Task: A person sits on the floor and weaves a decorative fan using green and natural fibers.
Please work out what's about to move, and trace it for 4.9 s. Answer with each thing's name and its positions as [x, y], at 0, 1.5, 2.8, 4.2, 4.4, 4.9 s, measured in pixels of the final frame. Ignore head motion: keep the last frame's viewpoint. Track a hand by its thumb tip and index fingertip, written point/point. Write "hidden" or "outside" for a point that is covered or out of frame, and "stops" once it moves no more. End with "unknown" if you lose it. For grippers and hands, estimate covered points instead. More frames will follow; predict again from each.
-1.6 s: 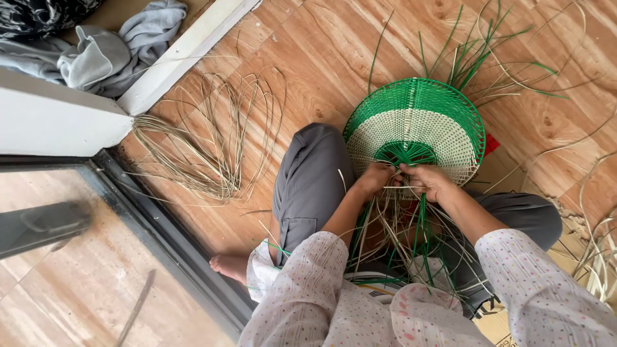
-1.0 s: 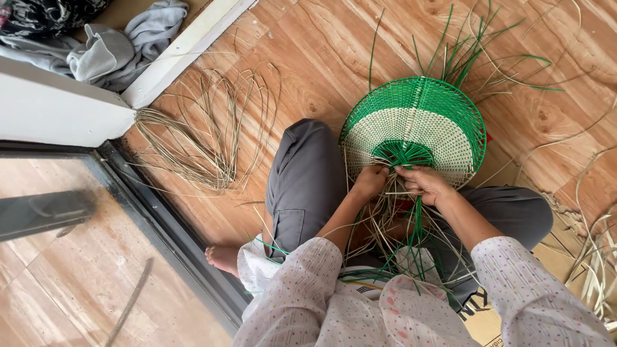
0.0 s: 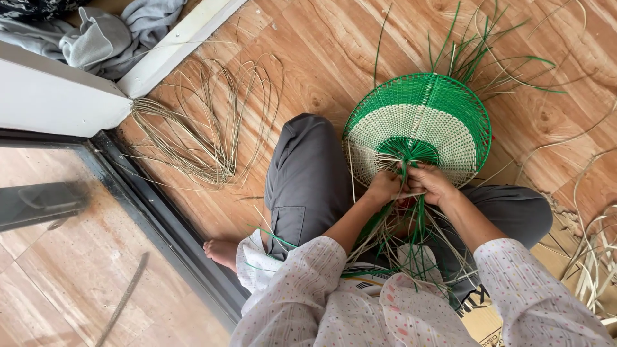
green and cream woven fan: [416, 128] [422, 131] [400, 122] [395, 135] [397, 139] [407, 146]
left hand: [401, 176]/[405, 187] [411, 165]/[406, 169] [451, 197]/[437, 208] [374, 164]/[371, 175] [388, 168]/[372, 183] [382, 187]/[373, 190]
right hand: [398, 164]/[407, 171] [404, 170]/[408, 175] [397, 158]/[396, 158] [387, 166]/[385, 171] [383, 169]/[381, 173] [387, 170]/[388, 175]

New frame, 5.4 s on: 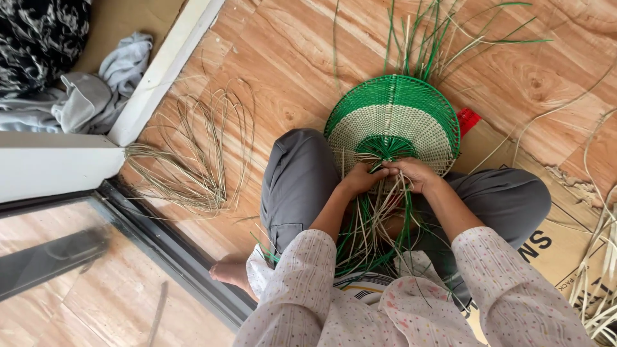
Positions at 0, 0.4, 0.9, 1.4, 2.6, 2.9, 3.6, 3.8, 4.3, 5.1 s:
left hand: [384, 167]/[375, 175] [382, 170]/[373, 169] [373, 177]/[370, 178] [373, 163]/[381, 174] [373, 172]/[369, 178] [374, 174]/[368, 175] [372, 167]/[378, 179] [380, 170]/[381, 178] [379, 171]/[385, 178] [371, 167]/[379, 179]

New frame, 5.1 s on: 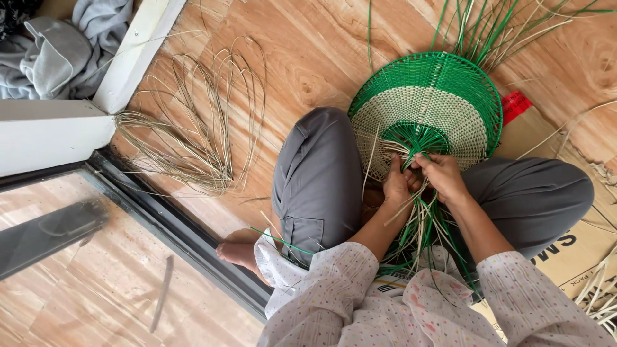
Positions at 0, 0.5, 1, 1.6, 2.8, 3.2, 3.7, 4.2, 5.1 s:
left hand: [395, 154]/[402, 169] [403, 155]/[401, 170] [408, 154]/[404, 169] [408, 158]/[407, 164] [402, 158]/[409, 158] [406, 160]/[407, 167] [410, 156]/[406, 166] [406, 156]/[400, 158] [409, 150]/[406, 159]
right hand: [417, 153]/[414, 162] [416, 155]/[419, 161] [421, 164]/[422, 157] [423, 161]/[421, 160] [423, 159]/[422, 166] [425, 162]/[420, 167] [425, 165]/[417, 171] [407, 169]/[399, 181] [416, 150]/[410, 163]

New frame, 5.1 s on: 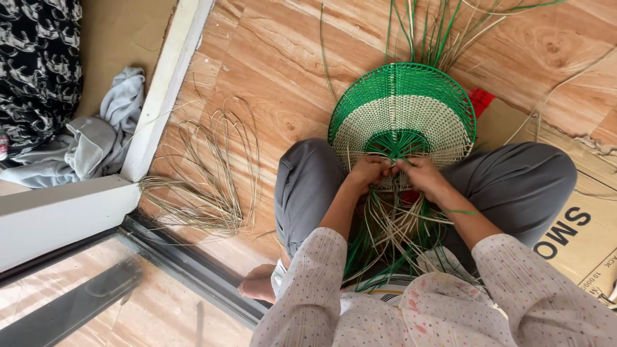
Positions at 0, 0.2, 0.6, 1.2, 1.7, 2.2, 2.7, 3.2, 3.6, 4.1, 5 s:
green and cream woven fan: [400, 122] [405, 119] [405, 125] [402, 125] [399, 122] [393, 127] [393, 145] [400, 146] [400, 148] [389, 146] [389, 146]
left hand: [391, 160]/[391, 169] [395, 158]/[395, 167] [395, 165]/[397, 167] [392, 161]/[390, 165] [391, 164]/[390, 165] [393, 166]/[390, 169] [362, 159]/[364, 163] [403, 191]/[395, 184] [400, 190]/[396, 193] [379, 183]/[388, 191] [389, 180]/[388, 185]
right hand: [397, 159]/[395, 172] [406, 152]/[405, 163] [402, 163]/[404, 174] [404, 172]/[405, 182] [403, 157]/[400, 164] [396, 163]/[395, 166] [381, 194]/[385, 178] [392, 185]/[396, 178] [408, 181]/[406, 190] [393, 181]/[394, 184] [407, 180]/[401, 174]

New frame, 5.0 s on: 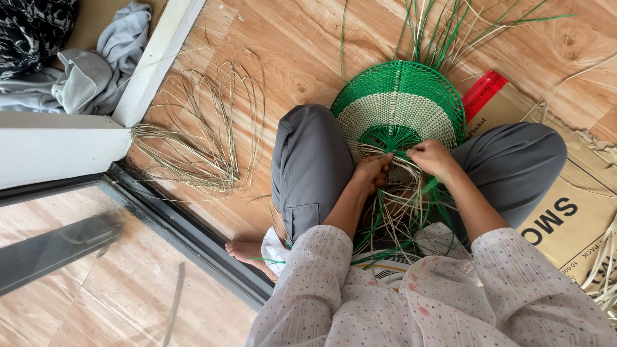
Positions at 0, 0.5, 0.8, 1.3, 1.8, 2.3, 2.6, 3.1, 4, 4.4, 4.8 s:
right hand: [411, 153]/[405, 148] [403, 156]/[402, 159] [396, 139]/[397, 150] [359, 136]/[367, 148] [403, 152]/[411, 161] [396, 169]/[400, 173] [386, 193]/[387, 194] [396, 154]/[398, 164] [390, 147]/[397, 159] [390, 142]/[394, 138] [374, 153]/[377, 144]

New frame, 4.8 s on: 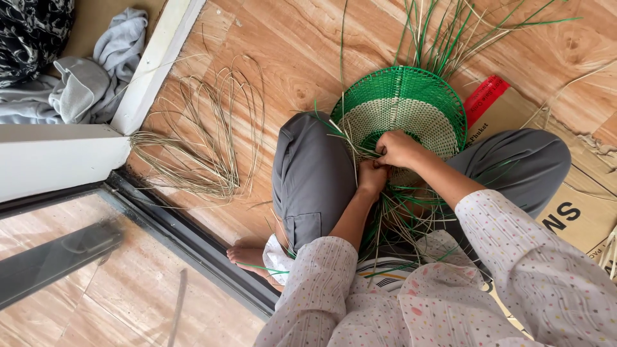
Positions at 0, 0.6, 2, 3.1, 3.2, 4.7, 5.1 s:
left hand: [386, 163]/[391, 174] [389, 159]/[394, 169] [384, 159]/[382, 169] [383, 159]/[376, 166] [383, 161]/[374, 166] [395, 155]/[387, 169] [391, 152]/[395, 164]
right hand: [375, 161]/[377, 151] [402, 174]/[399, 172] [384, 157]/[391, 165] stops

